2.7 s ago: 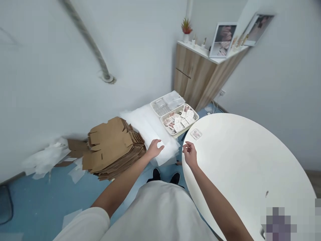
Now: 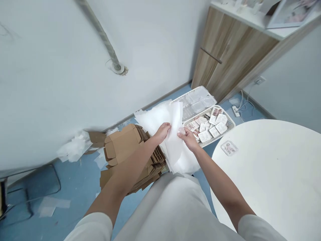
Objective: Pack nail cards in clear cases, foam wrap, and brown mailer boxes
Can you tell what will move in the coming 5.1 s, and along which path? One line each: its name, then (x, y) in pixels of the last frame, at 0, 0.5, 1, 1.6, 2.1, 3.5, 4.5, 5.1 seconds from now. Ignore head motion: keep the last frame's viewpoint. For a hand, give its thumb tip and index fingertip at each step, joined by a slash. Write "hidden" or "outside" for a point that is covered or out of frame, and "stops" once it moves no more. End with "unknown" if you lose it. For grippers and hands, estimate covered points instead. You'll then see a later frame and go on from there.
clear plastic case with nail card: (229, 148) (229, 148) (229, 148) (229, 148) (229, 148) (229, 148) (252, 195) (254, 217)
white foam wrap sheet: (175, 136) (207, 154) (239, 194) (257, 208) (258, 206) (254, 203) stops
left hand: (171, 126)/(171, 125) (206, 168)/(205, 158) (246, 189)/(243, 186) (255, 194)/(253, 184) (248, 209)/(257, 200) (222, 152)/(222, 142) (243, 190)/(246, 186) (245, 214)/(248, 210)
right hand: (178, 134)/(177, 130) (209, 164)/(204, 162) (267, 218)/(261, 204) (294, 239)/(293, 232) (264, 233)/(270, 225) (235, 177)/(236, 171) (257, 209)/(257, 204) (260, 235)/(259, 228)

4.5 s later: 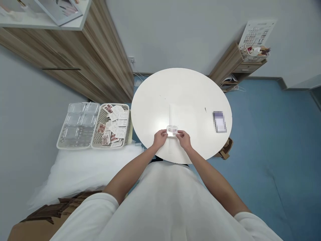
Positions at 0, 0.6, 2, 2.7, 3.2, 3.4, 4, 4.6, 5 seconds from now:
clear plastic case with nail card: (172, 131) (184, 138) (184, 138) (184, 138) (184, 138) (184, 138) (185, 146) (182, 140) (182, 139)
left hand: (167, 135)/(167, 130) (180, 143)/(180, 139) (174, 146)/(176, 146) (173, 141)/(174, 137) (180, 147)/(182, 141) (180, 146)/(182, 140) (183, 149)/(182, 146) (175, 138)/(174, 139) (171, 138)/(170, 141)
right hand: (177, 135)/(177, 132) (192, 143)/(189, 140) (196, 147)/(194, 146) (194, 141)/(192, 138) (187, 147)/(187, 142) (187, 146)/(186, 142) (190, 149)/(189, 147) (188, 136)/(185, 137) (189, 135)/(186, 135)

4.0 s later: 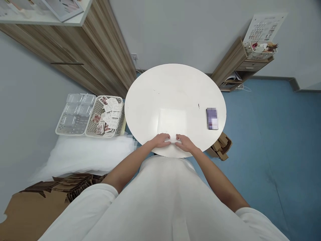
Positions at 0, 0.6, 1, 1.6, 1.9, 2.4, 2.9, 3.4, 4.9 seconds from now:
left hand: (170, 143)/(170, 140) (164, 132)/(163, 133) (160, 132)/(160, 135) (169, 140)/(171, 133) (168, 140)/(171, 132) (169, 136)/(169, 133) (159, 130)/(157, 132) (159, 129)/(156, 124) (169, 141)/(173, 131)
right hand: (177, 143)/(177, 141) (177, 131)/(175, 132) (178, 130)/(177, 130) (175, 139)/(174, 134) (177, 140)/(174, 134) (177, 136)/(176, 136) (179, 128)/(179, 129) (184, 132)/(184, 132) (180, 133)/(183, 131)

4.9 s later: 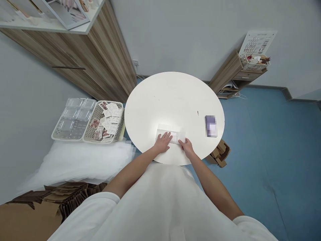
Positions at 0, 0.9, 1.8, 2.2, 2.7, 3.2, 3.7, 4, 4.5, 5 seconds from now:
white foam wrap sheet: (171, 135) (173, 137) (170, 138) (171, 138) (170, 137) (169, 139) (169, 138) (169, 139) (167, 141) (167, 139)
left hand: (169, 147)/(173, 137) (173, 152)/(178, 142) (164, 142)/(160, 139) (165, 141)/(165, 138) (169, 144)/(169, 143) (168, 146)/(167, 140) (169, 149)/(169, 140) (166, 151)/(169, 140) (165, 147)/(166, 144) (164, 142)/(161, 137)
right hand: (180, 140)/(183, 138) (180, 144)/(178, 142) (175, 147)/(175, 137) (175, 147)/(175, 138) (170, 147)/(169, 139) (172, 143)/(171, 138) (170, 151)/(168, 142) (172, 149)/(169, 143) (171, 145)/(170, 146) (173, 144)/(172, 136)

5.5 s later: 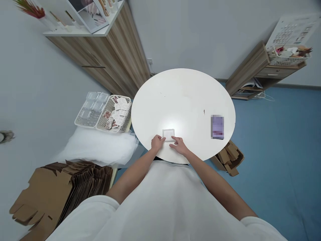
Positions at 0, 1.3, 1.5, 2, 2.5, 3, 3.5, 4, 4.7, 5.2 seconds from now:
white foam wrap sheet: (169, 135) (138, 112) stops
brown cardboard mailer box: (43, 195) (43, 195) (43, 195) (43, 195) (43, 195) (43, 195) (56, 196) (50, 193) (57, 190) (88, 158)
left hand: (165, 138)/(161, 139) (135, 119)/(135, 116) (135, 119)/(135, 116) (135, 120)/(133, 116) (130, 134)/(130, 130) (67, 181)/(64, 176) (68, 211)/(60, 209) (55, 217)/(66, 210) (41, 233)/(27, 227) (48, 203)/(47, 195)
right hand: (170, 145)/(172, 137) (141, 120)/(141, 116) (140, 121)/(142, 116) (140, 124)/(142, 116) (140, 127)/(140, 121) (91, 165)/(92, 157) (71, 180)/(71, 178) (64, 177)/(65, 174) (59, 185)/(54, 183) unknown

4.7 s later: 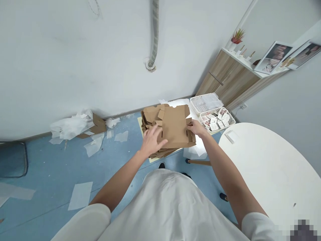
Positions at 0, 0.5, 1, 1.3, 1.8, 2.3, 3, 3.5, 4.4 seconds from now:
brown cardboard mailer box: (174, 127) (195, 129) (242, 170) (252, 184) (250, 183) (251, 184) (247, 177) (247, 177) (242, 174)
left hand: (166, 141)/(162, 130) (175, 131)/(174, 125) (233, 157)/(235, 152) (245, 167)/(246, 162) (243, 184)/(245, 175) (239, 186)/(245, 187) (244, 186)/(257, 179) (240, 184)/(255, 176) (234, 167)/(235, 161)

